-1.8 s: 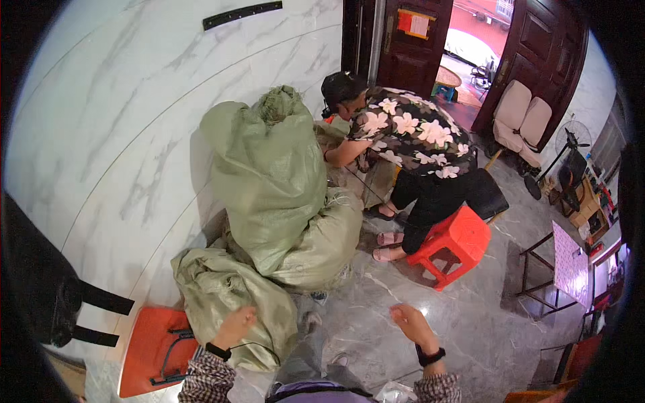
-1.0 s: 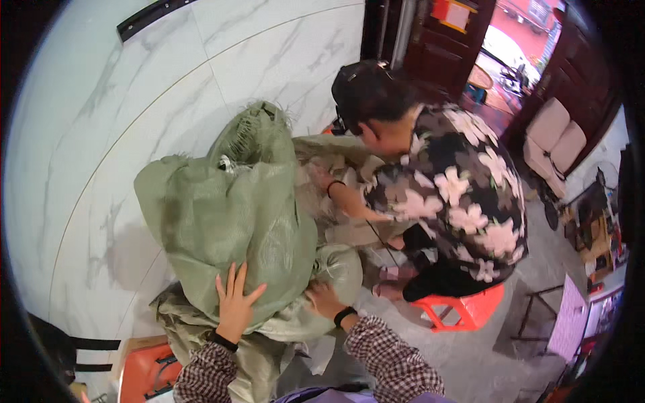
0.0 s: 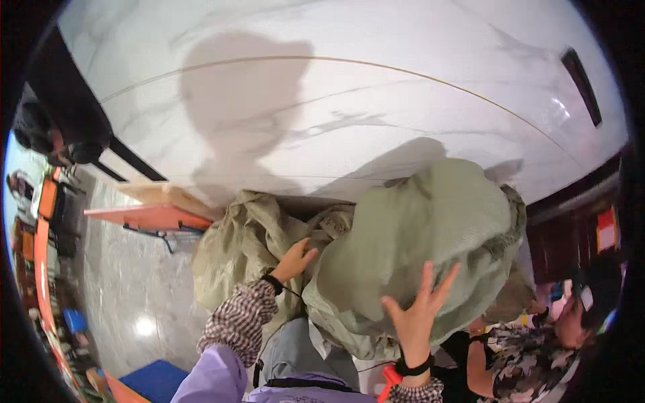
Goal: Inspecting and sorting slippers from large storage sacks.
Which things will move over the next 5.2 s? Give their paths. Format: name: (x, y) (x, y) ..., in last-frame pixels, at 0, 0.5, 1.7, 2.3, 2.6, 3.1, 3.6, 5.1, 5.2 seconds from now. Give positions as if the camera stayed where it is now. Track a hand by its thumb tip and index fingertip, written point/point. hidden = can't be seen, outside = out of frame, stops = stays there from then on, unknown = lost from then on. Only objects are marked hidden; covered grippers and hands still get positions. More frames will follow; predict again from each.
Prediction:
green woven sack: (423, 252) (431, 248) (393, 206) (395, 162) (525, 146) (517, 201) (495, 205) (494, 214) (494, 214)
khaki woven sack with frayed rim: (338, 327) (338, 327) (338, 327) (338, 327) (338, 327) (338, 327) (338, 327) (355, 265) (359, 270)
left hand: (314, 251)/(308, 240) (333, 258)/(334, 247) (274, 205)/(290, 199) (261, 144)/(279, 136) (404, 11)/(409, 12) (511, 146)/(493, 131) (374, 278)/(392, 265) (342, 254)/(343, 248) (358, 245)/(361, 237)
right hand: (391, 300)/(431, 264) (409, 287)/(417, 290) (474, 204)/(463, 208) (531, 125)/(522, 110) unknown

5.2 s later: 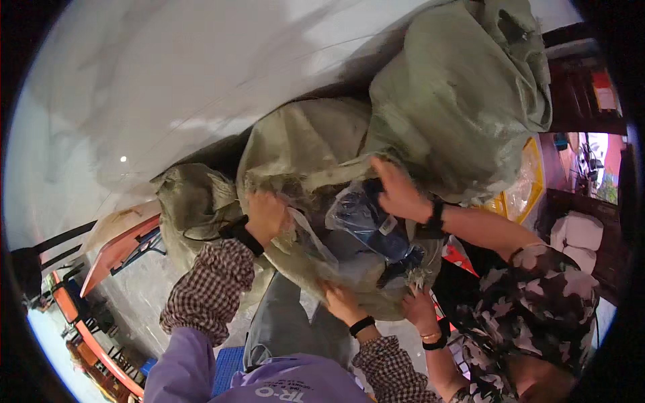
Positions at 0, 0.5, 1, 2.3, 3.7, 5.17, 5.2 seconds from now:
khaki woven sack with frayed rim: (322, 196) (325, 209) (318, 209) (300, 181) stops
khaki woven sack: (197, 212) (197, 212) (197, 212) (197, 212) (197, 212) (209, 246) (206, 251)
clear plastic bag of pink slippers: hidden hidden (284, 207) (260, 215) (373, 274) (394, 269) (384, 270)
left hand: (281, 208)/(280, 197) (292, 212)/(292, 198) (250, 202)/(250, 193) (260, 213)/(260, 208) (236, 272)/(239, 262) (290, 230)/(286, 222) (289, 227)/(286, 220)
right hand: (325, 301)/(322, 280) (310, 316)/(304, 305) (278, 320)/(282, 305) (298, 317)/(297, 305) (410, 305)/(401, 289) (471, 216)/(465, 195) (464, 222)/(459, 200)

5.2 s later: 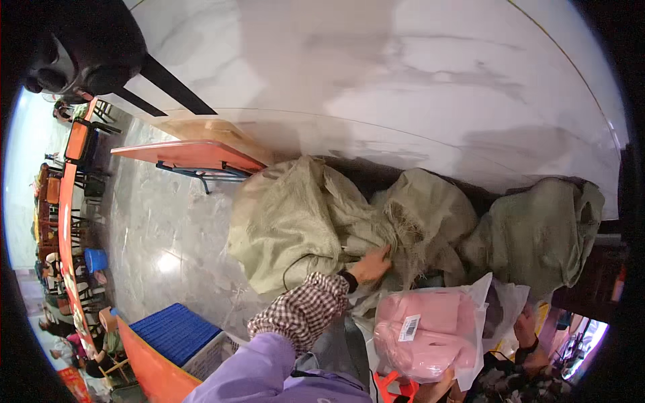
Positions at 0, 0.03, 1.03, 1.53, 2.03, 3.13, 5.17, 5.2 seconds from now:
khaki woven sack: (297, 224) (290, 225) (309, 235) (318, 228) (313, 215) (370, 357) stops
clear plastic bag of pink slippers: (428, 332) (422, 330) (419, 333) (416, 327) (409, 327) (456, 335) (421, 288) (422, 289)
left hand: (371, 260)/(370, 252) (371, 258)/(370, 250) (307, 238)/(310, 231) (297, 178)/(297, 166) (363, 227)/(356, 207) (273, 132)/(267, 118) (343, 299)/(373, 281) (346, 299)/(374, 280)
right hand: (508, 312)/(507, 299) (503, 313)/(504, 300) (444, 360)/(443, 353) (445, 358)/(437, 350) (422, 357)/(422, 354) (429, 372)/(429, 363) (420, 335)/(443, 309) (422, 337)/(446, 309)

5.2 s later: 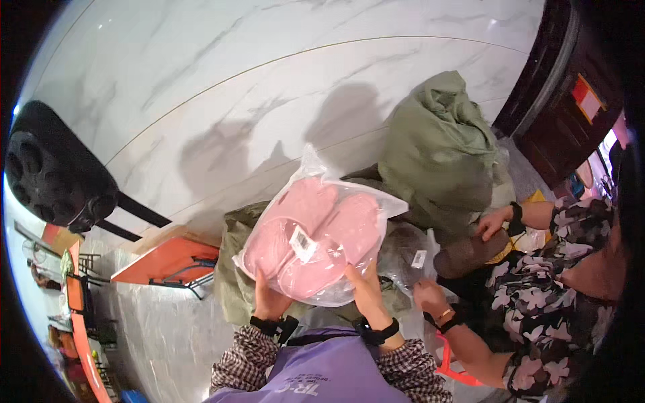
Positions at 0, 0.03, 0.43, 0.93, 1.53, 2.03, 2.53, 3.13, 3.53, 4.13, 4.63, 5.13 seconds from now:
clear plastic bag of pink slippers: (314, 237) (315, 236) (334, 231) (336, 231) (259, 181) (272, 192) (276, 199) (271, 198) (286, 222) (271, 285) (275, 273) (248, 280)
left hand: (260, 268)/(286, 254) (261, 267)/(286, 253) (259, 261)/(277, 248) (290, 257)/(296, 245) (217, 213)/(228, 192) (258, 229)/(266, 220) (277, 241)/(275, 224) (277, 244)/(265, 221) (279, 268)/(290, 281) (276, 289)/(277, 296) (259, 294)/(258, 304) (207, 304)/(207, 314)
right hand: (341, 269)/(360, 245) (342, 268)/(362, 243) (373, 246)/(386, 223) (372, 250)/(389, 219) (371, 253)/(362, 246) (307, 263)/(297, 264) (298, 252)/(301, 238) (297, 253)/(300, 242) (304, 250)/(307, 242) (291, 293)/(289, 285) (278, 300)/(274, 293) (290, 281)/(289, 276)

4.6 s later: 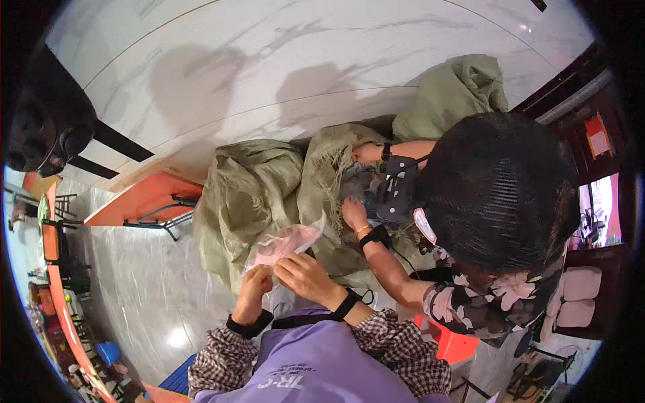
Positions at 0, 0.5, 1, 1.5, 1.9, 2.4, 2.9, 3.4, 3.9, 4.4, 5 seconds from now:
clear plastic bag of pink slippers: (284, 245) (255, 254) (326, 252) (276, 279) (282, 260) (288, 248) (273, 259) (255, 243) (253, 259) (251, 274) (245, 244)
pink slipper: hidden hidden hidden hidden hidden (294, 240) (291, 256) (301, 213) (303, 255) (298, 291) (287, 283)
left hand: (264, 267)/(263, 279) (208, 280)/(208, 291) (279, 281)/(279, 275) (264, 277)/(265, 274) (258, 263)/(260, 259) (294, 262)/(299, 252) (253, 239)/(259, 234) (279, 263)/(280, 254) (308, 298)/(299, 284) (263, 309)/(261, 299) (245, 289)/(245, 280)
right hand: (285, 276)/(282, 268) (301, 257)/(301, 252) (302, 272)/(295, 264) (308, 267)/(300, 259) (291, 292)/(280, 286) (299, 271)/(297, 260) (322, 260)/(318, 243) (336, 261)/(334, 243) (319, 285)/(321, 250) (321, 280)/(318, 258) (319, 282)/(322, 268)

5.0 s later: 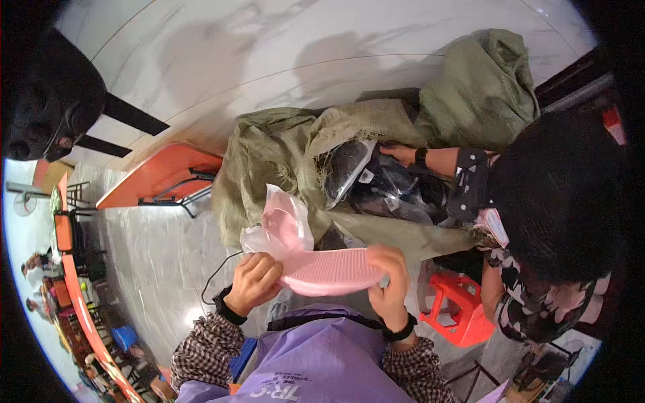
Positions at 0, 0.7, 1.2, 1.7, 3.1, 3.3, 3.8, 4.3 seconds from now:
clear plastic bag of pink slippers: (280, 227) (311, 238) (331, 246) (338, 253) hidden hidden hidden hidden
pink slipper: (331, 271) (348, 246) (370, 226) (406, 221) (364, 220) (364, 216) (358, 222) (327, 184)
left hand: (280, 278)/(280, 269) (321, 274)/(324, 263) (337, 261)/(331, 258) (332, 258)/(330, 256) (342, 246)/(335, 250) (344, 244)/(337, 247) (342, 238)/(345, 229) (390, 211)/(390, 202)
right hand: (367, 269)/(372, 253) (353, 273)/(381, 227) (368, 242)/(373, 227) (408, 230)/(410, 220) (373, 235)/(372, 223) (371, 232)/(373, 223) (371, 239)/(375, 224) (334, 215)/(350, 204)

